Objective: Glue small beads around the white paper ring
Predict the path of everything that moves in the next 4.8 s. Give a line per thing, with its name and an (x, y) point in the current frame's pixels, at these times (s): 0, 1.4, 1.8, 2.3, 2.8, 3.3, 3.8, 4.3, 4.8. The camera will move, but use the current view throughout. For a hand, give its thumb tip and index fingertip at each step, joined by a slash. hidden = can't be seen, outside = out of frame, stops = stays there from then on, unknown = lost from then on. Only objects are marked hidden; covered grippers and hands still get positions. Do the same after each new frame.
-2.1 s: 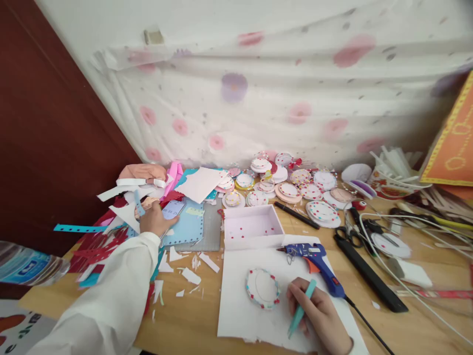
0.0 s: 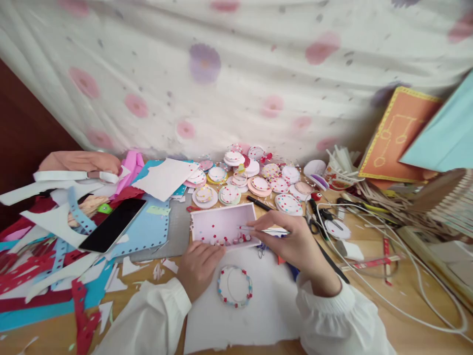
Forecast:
teal tweezers: (265, 232) (272, 254) (254, 262) (255, 262) (254, 263) (255, 264) (255, 266) (256, 266) (216, 280)
left hand: (216, 255)/(227, 252) (213, 245)/(219, 240) (218, 258)/(224, 255) (222, 257)/(224, 255) (221, 257)/(225, 254) (223, 257)/(227, 256) (224, 259)/(225, 258) (223, 259)/(225, 257) (217, 253)/(223, 270)
right hand: (256, 233)/(259, 234) (256, 248)/(265, 253) (248, 263)/(257, 265) (246, 262)/(256, 262) (246, 263)/(256, 265) (246, 263)/(256, 265) (247, 265)/(259, 269) (249, 266)/(260, 270) (223, 279)/(218, 285)

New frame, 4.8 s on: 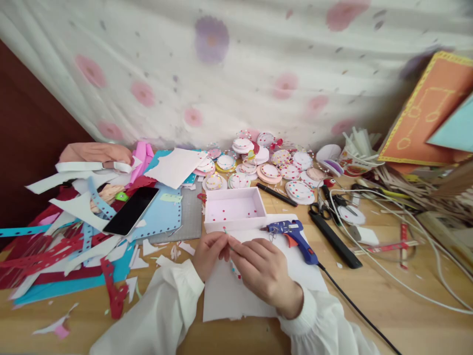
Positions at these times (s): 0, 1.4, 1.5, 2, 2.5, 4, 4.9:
teal tweezers: (230, 258) (220, 270) (221, 268) (225, 269) stops
blue hot glue gun: (292, 234) (285, 225) (280, 224) (277, 224) (278, 224) (278, 225) (301, 234)
left hand: (229, 235)/(235, 250) (232, 249)/(226, 263) (233, 249)/(228, 263) (235, 247)/(231, 262) stops
right hand: (237, 257)/(232, 262) (276, 232)/(285, 231) (274, 233)/(283, 233) (274, 234)/(282, 234) (274, 235)/(282, 234) (274, 235)/(281, 234) (290, 242)/(305, 237)

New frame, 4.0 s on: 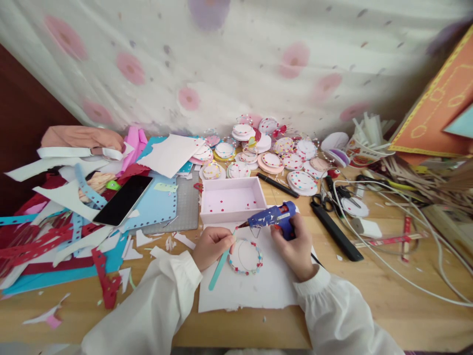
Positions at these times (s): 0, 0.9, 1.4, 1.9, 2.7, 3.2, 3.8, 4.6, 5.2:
teal tweezers: (221, 262) (220, 265) (218, 262) (221, 271) (283, 249) (279, 247) (276, 251) (268, 245) (265, 244)
blue hot glue gun: (278, 217) (302, 226) (292, 225) stops
beaded white paper ring: (245, 256) (245, 256) (245, 256) (246, 256) (248, 255) (247, 254) (247, 255) (241, 280) (240, 282)
small red bead: (236, 228) (235, 228) (228, 224) (233, 229) (252, 231) (247, 237) (246, 238) (243, 259) (243, 262)
left hand: (233, 238)/(228, 255) (231, 239)/(228, 256) (227, 234)/(225, 251) (232, 237)/(220, 252) (238, 250)/(235, 260) (237, 248)/(231, 258) (237, 248)/(232, 260) (232, 263)/(221, 270) (234, 264)/(219, 270)
right hand: (273, 227)/(281, 226) (290, 234)/(305, 229) (248, 270)/(243, 259) (222, 258)/(219, 261) (273, 241)/(277, 247) (271, 240)/(276, 249) (266, 246)/(272, 252) (266, 241)/(269, 240) (261, 241)/(265, 241)

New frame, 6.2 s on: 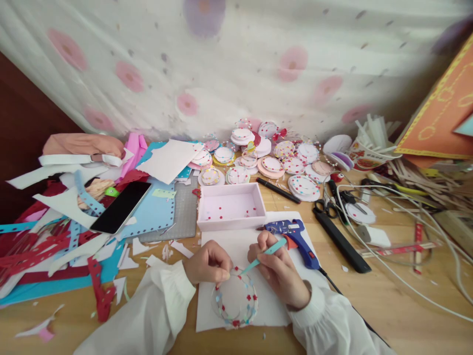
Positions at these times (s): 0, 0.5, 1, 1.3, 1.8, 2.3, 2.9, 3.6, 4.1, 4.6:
teal tweezers: (263, 256) (271, 248) (273, 258) (270, 274) (268, 273) (269, 269) (268, 273) (271, 274) (278, 261) (270, 260)
beaded white paper ring: (236, 298) (237, 290) (236, 271) (235, 270) (236, 270) (239, 273) (236, 273) (236, 275) (235, 270) (235, 267)
left hand: (231, 277)/(217, 285) (228, 273)/(215, 281) (228, 264)/(219, 272) (228, 262)/(219, 270) (228, 263)/(220, 270) (229, 263)/(220, 270) (228, 263)/(221, 271) (228, 264)/(222, 272) (231, 253)/(216, 265) (236, 253)/(236, 251)
right hand: (260, 252)/(265, 251) (270, 245)/(271, 245) (270, 262)/(270, 259) (262, 274)/(256, 271) (262, 269)/(254, 270) (263, 269)/(257, 264) (262, 273)/(255, 271) (267, 277)/(260, 278) (272, 263)/(271, 262) (267, 262)/(264, 262)

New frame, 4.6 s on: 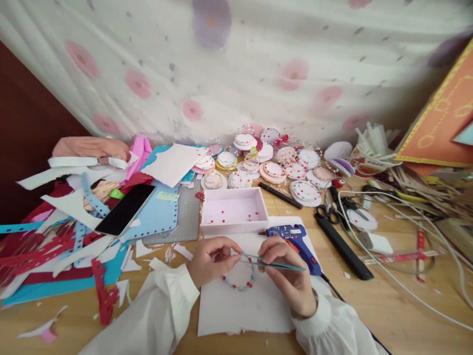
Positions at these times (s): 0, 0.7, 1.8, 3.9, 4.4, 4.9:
teal tweezers: (273, 264) (268, 272) (259, 272) (302, 258) (292, 261) (292, 247)
beaded white paper ring: (238, 271) (238, 270) (233, 261) (241, 268) stops
left hand: (239, 257)/(239, 255) (233, 252)/(239, 253) (222, 233)/(221, 244) (267, 340)/(278, 333) unknown
right hand: (270, 266)/(267, 266) (261, 273)/(259, 270) (260, 271)/(256, 272) (305, 251)/(302, 256) (292, 254)/(290, 258) (286, 245)/(287, 243)

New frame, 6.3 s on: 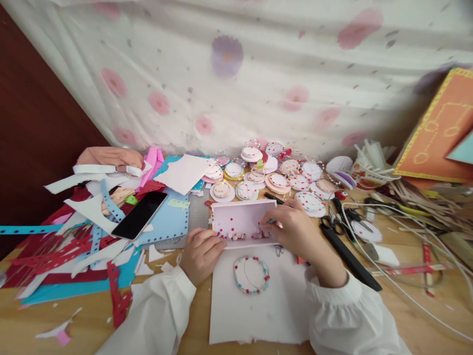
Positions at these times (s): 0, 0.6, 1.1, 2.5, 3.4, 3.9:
teal tweezers: (273, 223) (252, 228) (250, 229) (299, 252) (272, 254) (274, 252)
pale pink bead box: (243, 223) (241, 222) (241, 222) (243, 214) stops
left hand: (221, 243)/(229, 246) (221, 243)/(229, 245) (221, 242)/(230, 245) (225, 233)/(232, 225) (241, 246)/(242, 249) (242, 246)/(244, 250)
right hand: (265, 224)/(263, 228) (248, 229)/(245, 233) (252, 227)/(246, 233) (283, 243)/(282, 245) (268, 252)/(266, 253) (269, 251)/(269, 251)

